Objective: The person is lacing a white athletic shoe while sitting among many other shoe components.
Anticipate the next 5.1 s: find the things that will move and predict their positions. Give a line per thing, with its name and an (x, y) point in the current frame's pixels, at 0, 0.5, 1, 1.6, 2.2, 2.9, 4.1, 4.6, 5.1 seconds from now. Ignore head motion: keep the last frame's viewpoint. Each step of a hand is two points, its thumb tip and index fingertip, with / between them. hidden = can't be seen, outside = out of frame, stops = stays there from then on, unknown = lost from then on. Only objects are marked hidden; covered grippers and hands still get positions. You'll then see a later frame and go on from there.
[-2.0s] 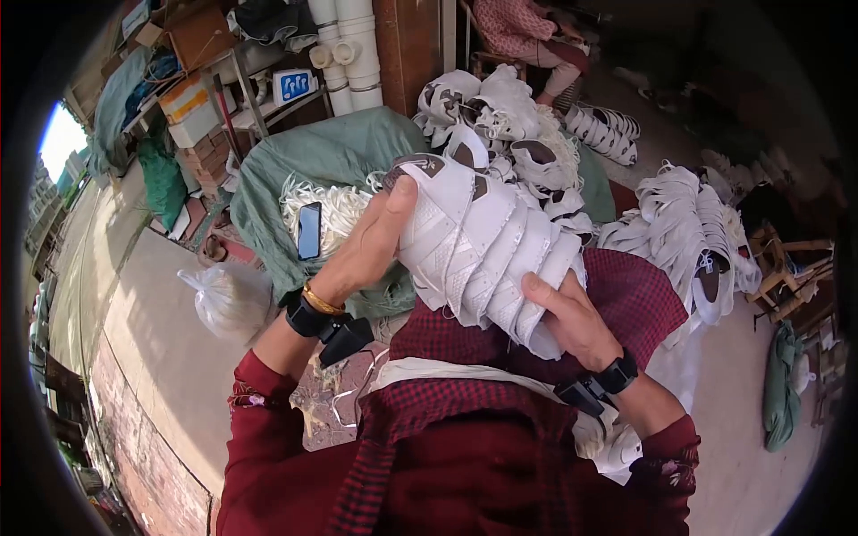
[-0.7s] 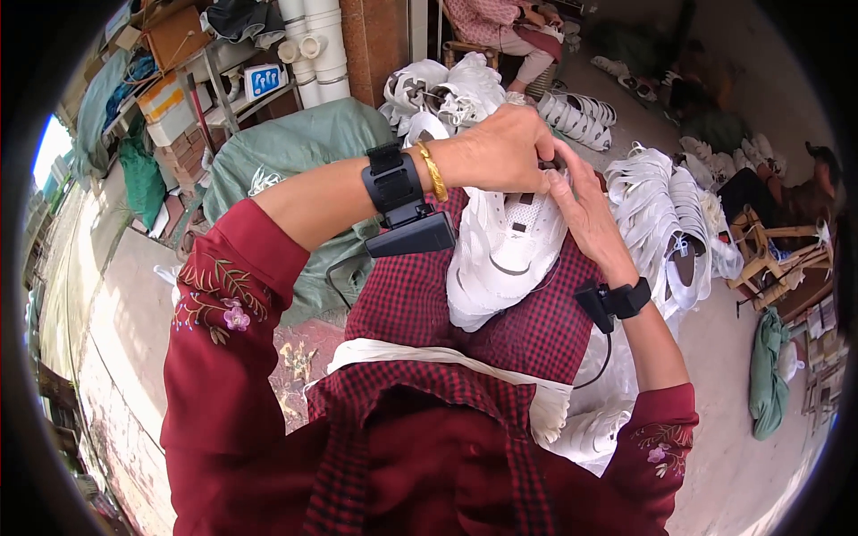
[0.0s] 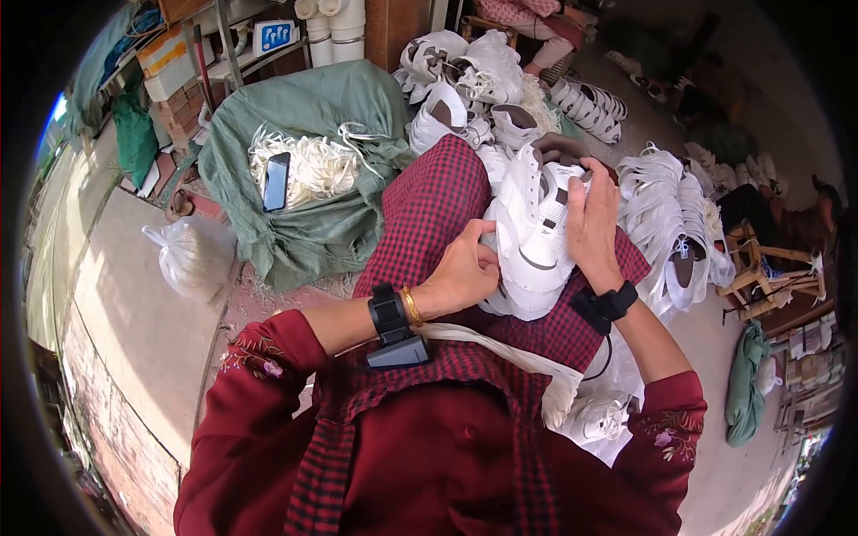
flat white shoelace: hidden hidden hidden hidden hidden (503, 338) (562, 279) (465, 56) (585, 295)
left hand: (490, 269)/(489, 232) (542, 182)/(529, 146) (519, 192)/(520, 182) (560, 181)/(533, 164) (551, 178)/(539, 158) (456, 316)/(454, 311) (513, 273)/(498, 299) (239, 14)/(260, 34) (601, 264)/(592, 267)
right hand: (573, 184)/(587, 161) (558, 212)/(572, 175) (565, 209)/(565, 187) (564, 194)/(570, 180) (557, 203)/(568, 166) (527, 345)/(523, 343) (631, 286)/(626, 316) (686, 316)/(687, 318) (661, 237)/(628, 219)

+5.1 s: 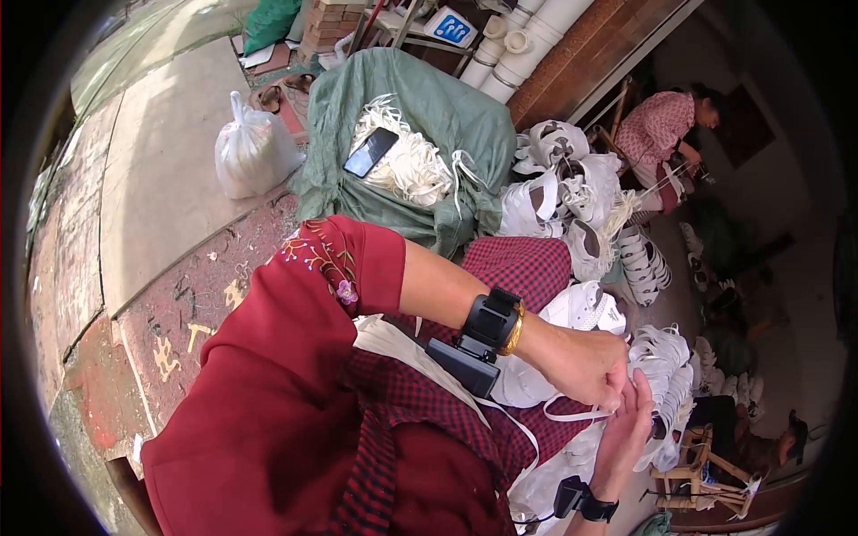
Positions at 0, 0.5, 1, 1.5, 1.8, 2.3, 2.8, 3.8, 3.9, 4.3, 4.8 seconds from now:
stack of white shoe uppers: (570, 322) (570, 322) (570, 322) (568, 348) stops
flat white shoelace: (574, 417) (570, 399) (549, 389) (580, 371) (581, 370) (580, 373) (580, 373) (578, 359) (578, 358) (574, 354) (569, 351)
left hand: (609, 402)/(597, 400) (554, 371)/(534, 368) (552, 394)/(534, 387) (558, 353)/(575, 346) (550, 353)/(569, 348) (547, 354)/(562, 348) (548, 354)/(563, 346) (550, 353)/(566, 337) (551, 353)/(565, 337) (549, 352)/(562, 335) (550, 340)/(551, 333)
right hand: (654, 404)/(635, 377) (588, 422)/(585, 427) (562, 391)/(549, 379) (571, 366)/(574, 367) (571, 363)/(576, 362) (567, 363)/(574, 364) (567, 363)/(575, 364) (564, 354)/(574, 352) stops

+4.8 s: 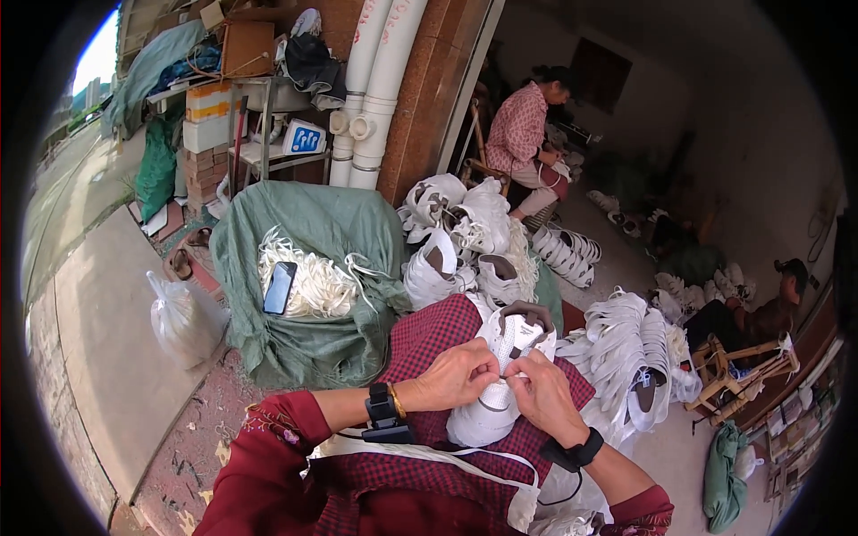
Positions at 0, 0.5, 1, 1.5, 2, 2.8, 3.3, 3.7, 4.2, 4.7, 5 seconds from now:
stack of white shoe uppers: (503, 373) (502, 380) (546, 368) (546, 368) (546, 368) (511, 374) (510, 376) (508, 376) stops
flat white shoelace: (509, 377) (458, 372) (508, 376) stops
left hand: (490, 377)/(487, 371) (353, 313)/(352, 295) (438, 412)/(437, 401) (419, 418)/(416, 404) (485, 471)/(484, 459) (497, 353)/(508, 314) (491, 350)/(503, 312) (492, 350)/(504, 313) (496, 351)/(507, 310) (473, 370)/(462, 361) (489, 383)/(479, 377)
right hand: (512, 383)/(513, 375) (497, 377)/(501, 364) (379, 400)/(383, 376) (392, 430)/(394, 400) (456, 393)/(450, 356) (521, 368)/(537, 327) (515, 367)/(532, 326) (514, 363)/(532, 324) (533, 367)/(551, 333) (535, 388)/(532, 402) (533, 383)/(535, 392)

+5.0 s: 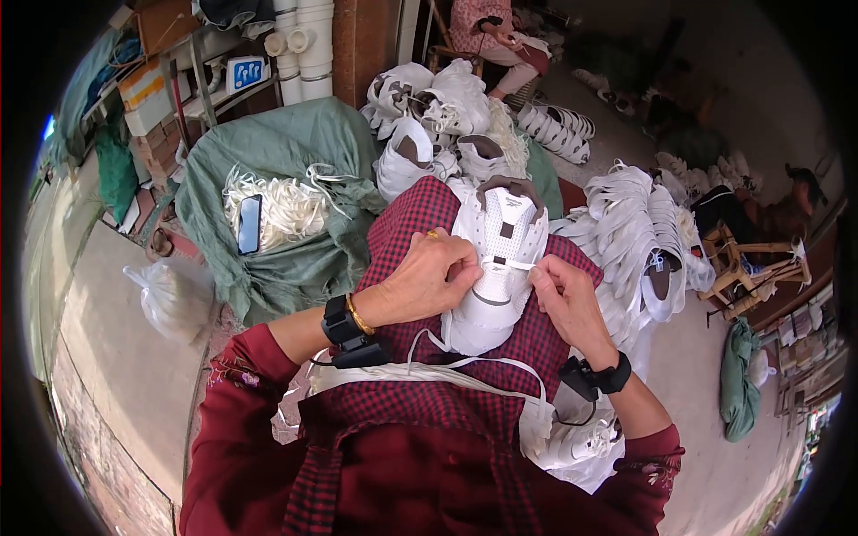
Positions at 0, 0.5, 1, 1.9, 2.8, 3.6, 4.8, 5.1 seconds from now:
left hand: (479, 277)/(467, 272) (465, 258)/(456, 268) (366, 212)/(359, 195) (423, 252)/(426, 243) (120, 249)/(122, 253) (341, 171)/(342, 164) (464, 259)/(460, 255) (464, 259)/(464, 254)
right hand: (532, 273)/(536, 282) (530, 269)/(536, 286) (529, 273)/(532, 279) (566, 282)/(568, 281) (690, 361)/(687, 368) (609, 264)/(610, 256) (512, 273)/(523, 263) (516, 269)/(523, 263)

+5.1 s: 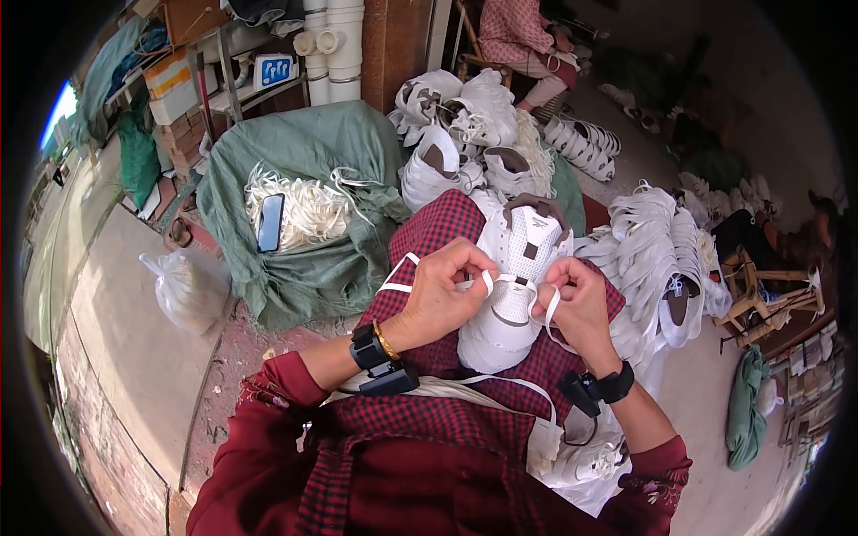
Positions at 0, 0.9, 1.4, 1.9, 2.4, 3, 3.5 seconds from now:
stack of white shoe uppers: (516, 284) (512, 283) (509, 284) (501, 280) (500, 277) (511, 280) (515, 285)
flat white shoelace: (517, 281) (520, 284) (515, 282) (513, 280) (526, 302) (534, 280) (534, 294)
left hand: (486, 275)/(487, 271) (486, 269)/(504, 271) (481, 274)/(491, 266) (479, 266)/(475, 259) (501, 262)/(485, 249) (514, 257)/(512, 251) (517, 288)/(512, 280)
right hand: (537, 289)/(545, 284) (554, 299)/(549, 278) (541, 311)/(538, 284) (540, 293)/(534, 279) (534, 268)/(536, 270) (538, 244)/(538, 256) (542, 246)/(535, 252)

